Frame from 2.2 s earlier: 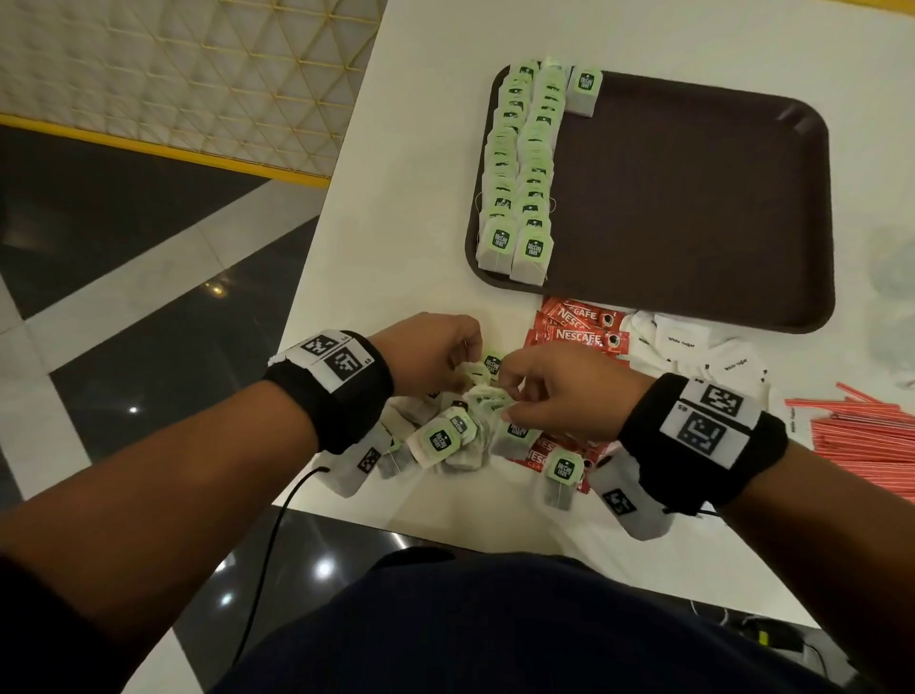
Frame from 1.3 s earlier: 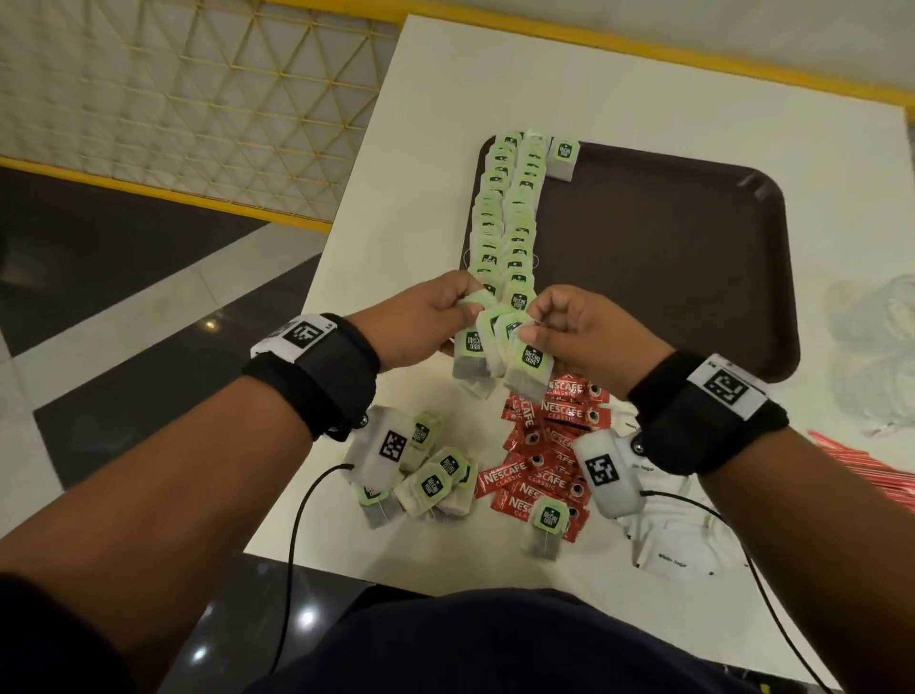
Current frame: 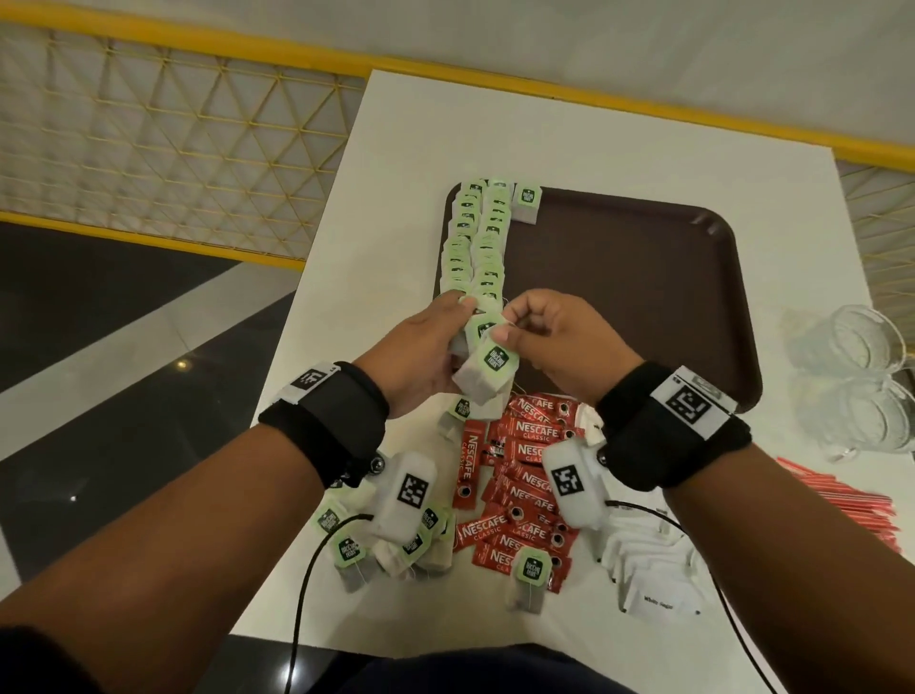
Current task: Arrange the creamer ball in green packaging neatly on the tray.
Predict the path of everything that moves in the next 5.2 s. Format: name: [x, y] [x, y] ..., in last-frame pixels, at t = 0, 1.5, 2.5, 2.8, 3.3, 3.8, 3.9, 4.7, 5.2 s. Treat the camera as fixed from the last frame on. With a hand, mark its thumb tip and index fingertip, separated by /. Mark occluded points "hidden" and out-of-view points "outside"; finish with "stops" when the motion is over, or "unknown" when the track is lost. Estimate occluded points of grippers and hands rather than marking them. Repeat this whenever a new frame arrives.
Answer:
bunch of green-tagged packets: [479, 332] [438, 259] [448, 225] [447, 222] [448, 227] [469, 221] [466, 220] [454, 229] [454, 230]
green-tagged packet: [488, 371] [528, 226] [532, 181] [532, 181] [532, 181] [532, 181] [532, 181] hidden hidden
green-tagged packet: hidden hidden [473, 233] [522, 211] [524, 213] [529, 204] [529, 204] hidden hidden
green-tagged packet: hidden hidden hidden hidden hidden [499, 229] [516, 226] [529, 205] [529, 205]
green-tagged packet: hidden hidden hidden hidden hidden hidden hidden [472, 228] [517, 227]
left hand: [474, 302]/[496, 300] [457, 257]/[444, 250] [461, 232]/[457, 225] [460, 227]/[460, 221] [457, 240]/[461, 226] [486, 233]/[486, 228] [481, 230]/[479, 231] [462, 231]/[463, 231] [472, 239]/[468, 233]
right hand: [492, 330]/[499, 334] [538, 238]/[539, 236] [485, 232]/[488, 246] [528, 220]/[529, 221] [528, 211]/[545, 224] [505, 241]/[506, 241] [520, 236]/[520, 236] [504, 218]/[508, 235] [519, 233]/[523, 237]

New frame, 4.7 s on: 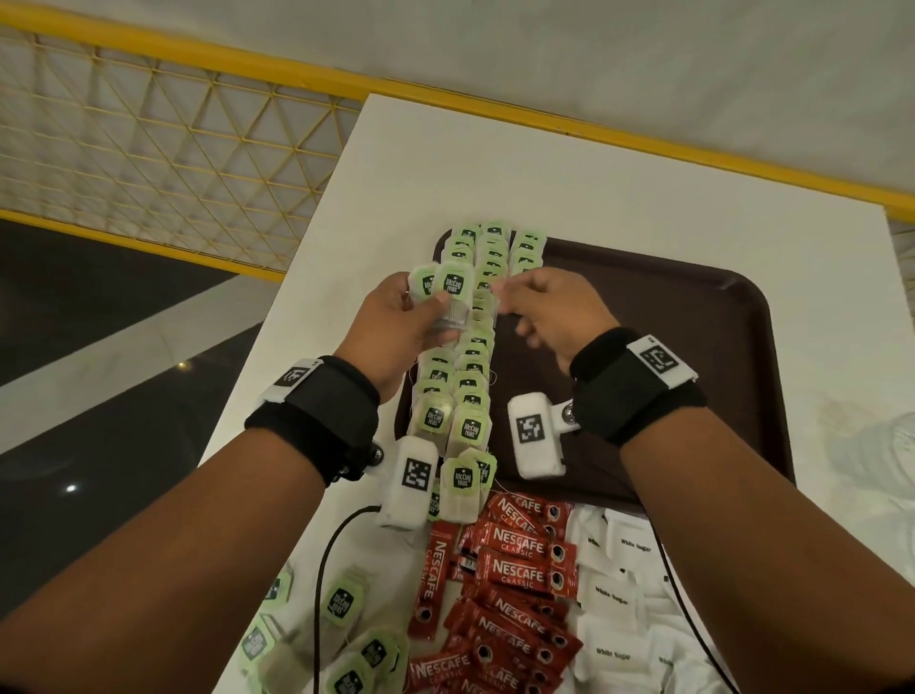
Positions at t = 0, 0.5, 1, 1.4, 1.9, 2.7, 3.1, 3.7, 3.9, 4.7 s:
bunch of green-tagged packets: [436, 289] [436, 292] [430, 309] [443, 302] [443, 299] [492, 310] [513, 313] [512, 303] [514, 305] [510, 318]
green-tagged packet: [455, 293] [511, 291] [520, 293] [522, 279] hidden hidden hidden hidden hidden hidden
green-tagged packet: hidden hidden hidden [465, 310] [523, 308] [528, 287] [528, 287] hidden hidden hidden
left hand: [444, 294]/[447, 290] [455, 305]/[453, 293] [430, 312]/[442, 304] [459, 310]/[461, 301] [435, 295]/[456, 301] [465, 315]/[459, 310] [431, 319]/[437, 316] [423, 341]/[427, 334] [420, 351]/[423, 342] [406, 369]/[411, 362]
right hand: [495, 281]/[501, 298] [513, 296]/[518, 299] [522, 285]/[537, 295] [479, 304]/[483, 313] [534, 306]/[532, 315] [504, 322]/[507, 318] [515, 314]/[532, 320] [533, 303]/[531, 322] [512, 314]/[528, 323] [527, 311]/[521, 320]

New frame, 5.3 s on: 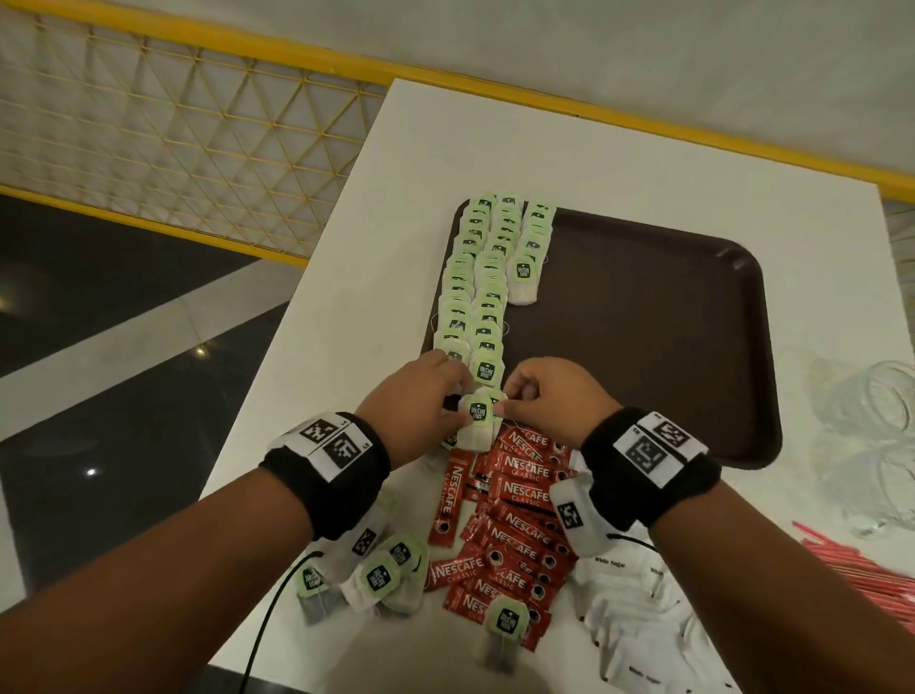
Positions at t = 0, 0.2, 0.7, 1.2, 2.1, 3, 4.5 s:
green-tagged packet: [476, 421] [475, 422] [518, 326] [526, 290] [525, 269] hidden hidden
green-tagged packet: [493, 402] [491, 404] [473, 338] [460, 290] [529, 300] [525, 309] [525, 309]
green-tagged packet: [446, 438] [446, 438] [446, 438] [446, 438] [446, 438] [448, 433] [466, 386]
green-tagged packet: [503, 630] [503, 630] [503, 630] [503, 630] [503, 630] [503, 630] [543, 441]
left hand: [472, 412]/[471, 387] [473, 417]/[470, 393] [474, 333]/[462, 330] [460, 282]/[441, 285] [467, 288]/[466, 288] [443, 440]/[440, 418] [460, 381]/[455, 361]
right hand: [492, 406]/[507, 399] [494, 410]/[502, 407] [529, 321]/[539, 312] [536, 278]/[540, 280] [539, 303]/[540, 301] [494, 587]/[512, 573] [551, 452]/[546, 436]

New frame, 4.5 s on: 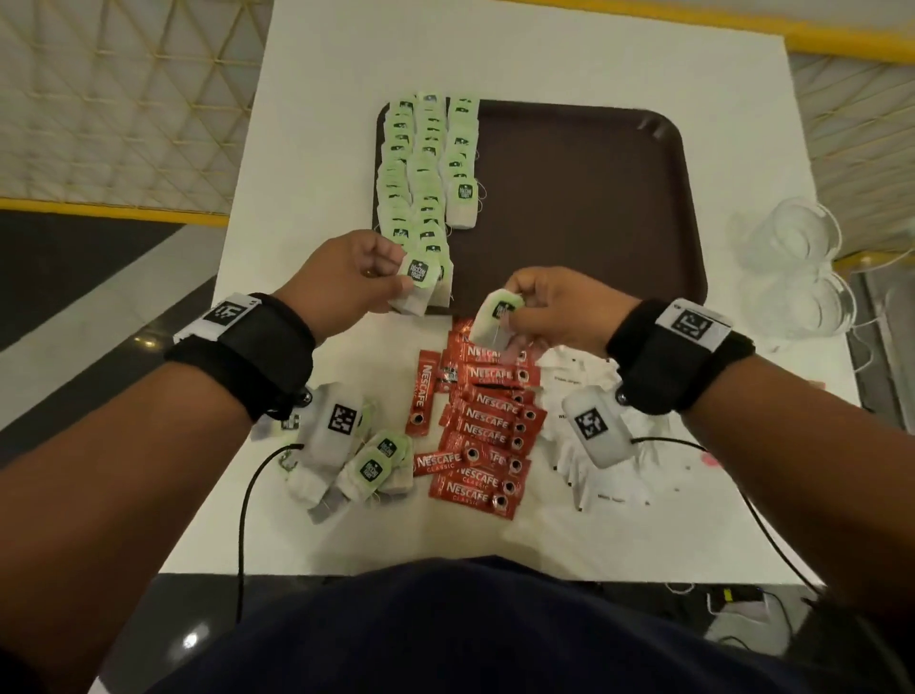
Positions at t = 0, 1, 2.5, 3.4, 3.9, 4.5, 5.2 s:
green-tagged packet: [416, 280] [424, 190] [433, 228] [433, 228] hidden hidden hidden
green-tagged packet: [496, 318] [452, 202] [452, 202] hidden hidden hidden hidden
bunch of green-tagged packets: hidden hidden [283, 415] [312, 340] [394, 227] [411, 215] [401, 218]
green-tagged packet: [365, 475] [365, 475] [362, 476] [371, 369] [425, 241] [460, 232] [464, 237]
left hand: [410, 279]/[403, 261] [414, 198]/[406, 192] [292, 419]/[293, 391] [318, 340]/[306, 340] [417, 247]/[420, 210] [440, 221]/[439, 210] [409, 220]/[409, 210]
right hand: [505, 325]/[499, 314] [446, 183]/[453, 195] [362, 481]/[385, 436] [375, 358]/[363, 346] [427, 226]/[429, 209] [463, 235]/[467, 235] [463, 233]/[484, 238]

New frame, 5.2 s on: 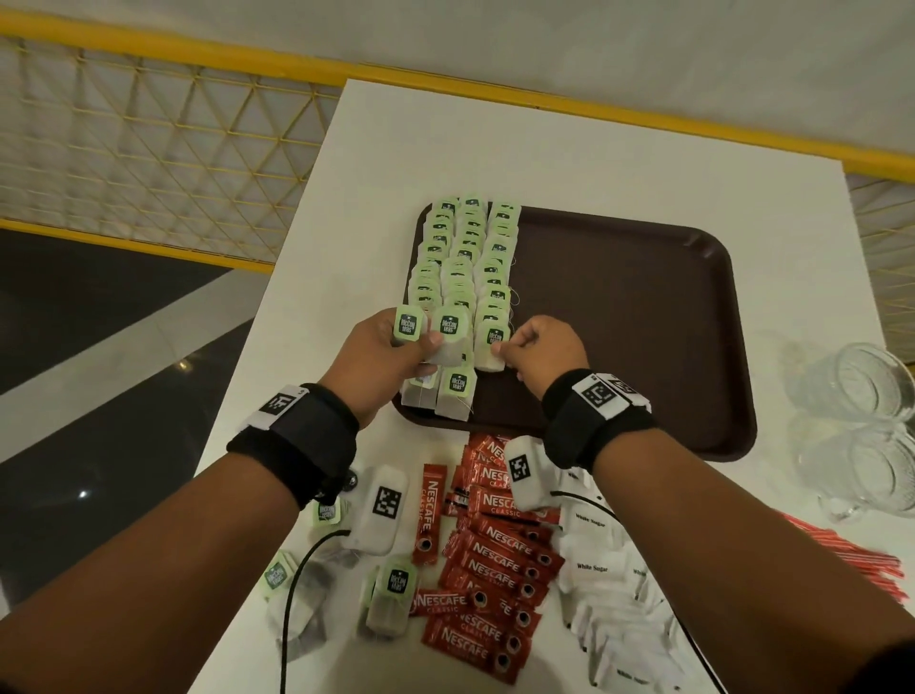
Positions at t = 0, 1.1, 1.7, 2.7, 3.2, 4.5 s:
bunch of green-tagged packets: [427, 329] [421, 348] [481, 365] [487, 384] [487, 384] hidden
green-tagged packet: [492, 345] [492, 323] hidden hidden hidden hidden
green-tagged packet: [450, 333] [491, 353] [496, 340] [496, 340] hidden hidden
green-tagged packet: [390, 595] [390, 595] [390, 595] [390, 595] [375, 607] [453, 426]
bunch of green-tagged packets: [326, 514] [326, 514] [326, 514] [326, 514] [333, 543] [409, 417]
left hand: [436, 332]/[437, 319] [416, 346]/[439, 345] [469, 366]/[463, 363] [305, 526]/[304, 517] [349, 528]/[312, 497] [444, 436]/[437, 415]
right hand: [491, 342]/[513, 349] [490, 351]/[512, 356] [490, 365]/[495, 366] [400, 533]/[420, 524] [368, 622]/[361, 566] [430, 464]/[442, 403]

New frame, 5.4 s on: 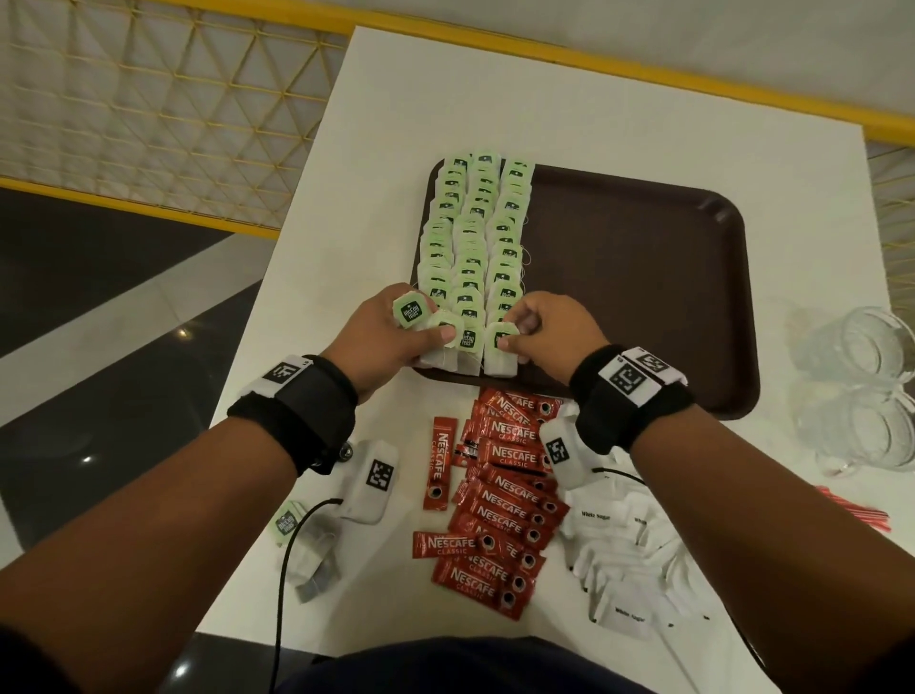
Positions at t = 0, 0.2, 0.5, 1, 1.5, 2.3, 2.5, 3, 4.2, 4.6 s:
green-tagged packet: [500, 348] [501, 348] [504, 308] hidden hidden hidden hidden hidden hidden hidden
bunch of green-tagged packets: [422, 318] [429, 318] [452, 315] [432, 320] [421, 319] [438, 332] stops
green-tagged packet: hidden hidden [484, 337] [500, 357] [500, 350] stops
green-tagged packet: [367, 487] [367, 487] [367, 487] [367, 487] [367, 487] [367, 487] [367, 487] [367, 487] [342, 507] [372, 458]
left hand: [450, 332]/[437, 312] [460, 334]/[448, 308] [482, 331]/[485, 304] [436, 319]/[448, 312] [425, 316]/[437, 308] [433, 322]/[438, 331] [433, 329]/[428, 335] [386, 333]/[374, 336] [310, 547]/[306, 524] [318, 529]/[306, 509]
right hand: [499, 341]/[507, 326] [502, 320]/[518, 314] [479, 356]/[489, 350] [502, 363]/[512, 358] [500, 350]/[520, 340] [507, 350]/[515, 348] [503, 355]/[515, 353] [480, 365]/[496, 361] [356, 500]/[378, 460] [375, 450]/[391, 445]

